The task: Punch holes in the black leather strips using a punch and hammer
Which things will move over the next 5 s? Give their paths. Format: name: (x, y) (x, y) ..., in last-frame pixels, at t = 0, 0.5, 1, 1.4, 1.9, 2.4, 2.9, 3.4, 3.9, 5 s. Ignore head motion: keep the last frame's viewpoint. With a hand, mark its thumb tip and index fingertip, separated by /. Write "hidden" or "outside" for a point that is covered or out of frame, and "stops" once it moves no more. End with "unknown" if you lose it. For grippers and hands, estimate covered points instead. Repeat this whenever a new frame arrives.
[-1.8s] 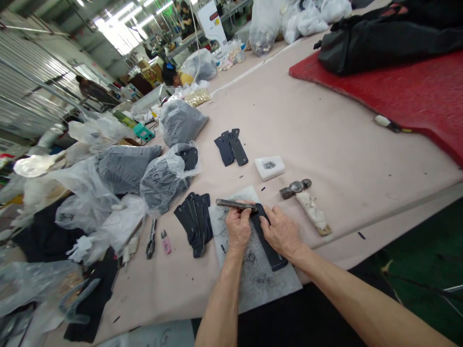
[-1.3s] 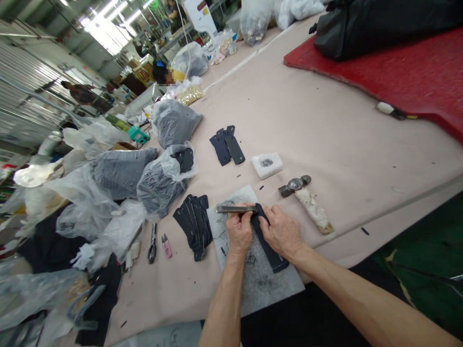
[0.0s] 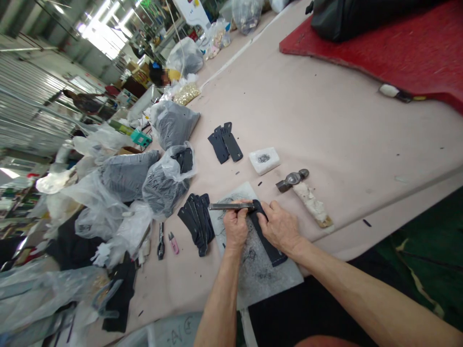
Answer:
metal hole punch: (231, 205) (234, 208) (242, 202) (250, 200) (254, 119) (257, 147) (263, 147) (266, 140) (275, 192) (286, 193)
black leather strip: (265, 236) (265, 236) (265, 236) (265, 236) (265, 236) (265, 236) (265, 236) (265, 236) (265, 236) (259, 222)
left hand: (245, 207)/(249, 204) (247, 208)/(250, 205) (250, 206)/(255, 204) (250, 207)/(255, 204) (255, 220)/(254, 205) (254, 221)/(256, 213) (246, 278)/(241, 257) (242, 235)/(244, 232) (227, 252)/(236, 243) (276, 240)/(262, 215)
right hand: (260, 214)/(261, 208) (261, 214)/(260, 208) (261, 214)/(261, 210) (244, 205)/(246, 198) (244, 121)/(251, 122) (252, 141)/(255, 143) (257, 151)/(260, 152) (256, 142)/(261, 147) (270, 184)/(275, 188) (276, 194)/(282, 193)

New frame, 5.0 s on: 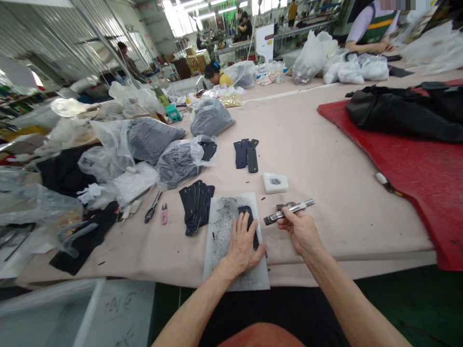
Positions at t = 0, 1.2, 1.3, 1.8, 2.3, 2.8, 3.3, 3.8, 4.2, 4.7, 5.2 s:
metal hole punch: (289, 211) (272, 210) (273, 209) (244, 213) (223, 208) (236, 209) (234, 206) (225, 204) (236, 207) (236, 207) (241, 206)
black leather strip: (251, 227) (255, 235) (253, 235) stops
left hand: (261, 246)/(258, 222) (258, 244)/(258, 227) (254, 239)/(254, 227) (245, 230)/(250, 229) (234, 213)/(236, 211) (244, 213)/(248, 211) (244, 210)/(246, 208) (237, 206)/(238, 205) (244, 210)/(246, 208) (247, 210)/(249, 209) (248, 210)/(251, 209)
right hand: (283, 208)/(284, 211) (266, 209)/(267, 209) (265, 210)/(266, 209) (244, 222)/(244, 225) (251, 224)/(256, 211) stops

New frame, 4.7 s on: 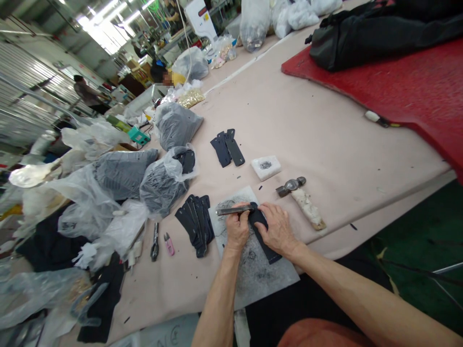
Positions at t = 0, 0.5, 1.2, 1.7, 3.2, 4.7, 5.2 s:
metal hole punch: (234, 210) (239, 207) (242, 203) (243, 202) (248, 199) (249, 207) (250, 202)
hammer with cloth-wrapped handle: (303, 199) (303, 199) (303, 199) (303, 199) (274, 158) (245, 196) (242, 199)
right hand: (259, 222)/(258, 210) (259, 221)/(258, 208) (260, 221)/(262, 206) (284, 208)/(286, 193) (282, 185)/(275, 146) (266, 209)/(240, 189) unknown

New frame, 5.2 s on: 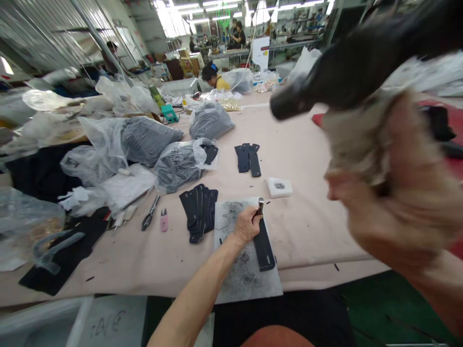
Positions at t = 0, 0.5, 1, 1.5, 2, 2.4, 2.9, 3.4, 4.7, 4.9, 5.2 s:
metal hole punch: (259, 209) (259, 209) (260, 212) (257, 208) (233, 197) (234, 210) (235, 214) (246, 223) (250, 223) stops
hammer with cloth-wrapped handle: (279, 198) (280, 200) (280, 201) (293, 215) (295, 220) stops
black leather strip: (263, 244) (263, 244) (263, 244) (263, 244) (262, 240) (264, 242) (260, 221) (257, 217) (258, 212) stops
left hand: (258, 216)/(260, 217) (258, 216)/(260, 217) (258, 216)/(260, 216) (258, 216)/(260, 216) (244, 202)/(245, 205) (241, 216)/(240, 223) (246, 222)/(247, 221) (256, 229)/(259, 226) (259, 227)/(261, 224) stops

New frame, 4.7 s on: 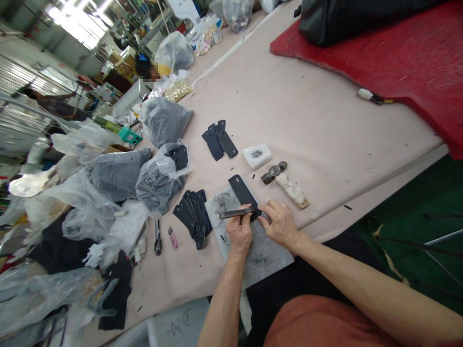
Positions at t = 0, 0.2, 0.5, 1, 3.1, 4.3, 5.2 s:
metal hole punch: (237, 213) (237, 213) (240, 211) (243, 207) (250, 206) (214, 208) (224, 220)
hammer with cloth-wrapped handle: (287, 183) (287, 183) (287, 183) (287, 183) (248, 207) (286, 185) (286, 185)
left hand: (248, 213)/(250, 208) (248, 212)/(250, 207) (248, 212)/(250, 207) (250, 212)/(253, 207) (251, 212)/(255, 212) (227, 209)/(232, 208) (258, 227)/(260, 225)
right hand: (260, 217)/(257, 209) (260, 216)/(257, 210) (260, 216)/(258, 210) (282, 201)/(283, 189) (276, 234)/(237, 210) (261, 204)/(260, 203) (262, 217)/(264, 217)

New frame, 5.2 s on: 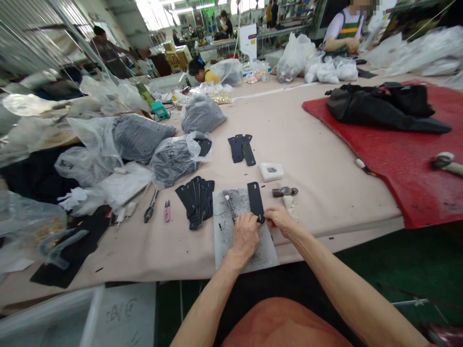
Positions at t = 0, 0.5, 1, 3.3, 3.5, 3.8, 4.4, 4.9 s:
black leather strip: (255, 201) (258, 202) (261, 200) (249, 151) stops
black leather strip: hidden hidden hidden (199, 192) (244, 202) (262, 222) stops
left hand: (258, 224)/(260, 223) (256, 222)/(259, 214) (243, 213)/(245, 215) unknown
right hand: (265, 217)/(266, 218) (262, 218)/(268, 220) (267, 215)/(270, 219) (209, 197)/(212, 198) (251, 210)/(257, 214) (267, 233)/(270, 235) (266, 223)/(260, 214) (264, 210)/(260, 206)

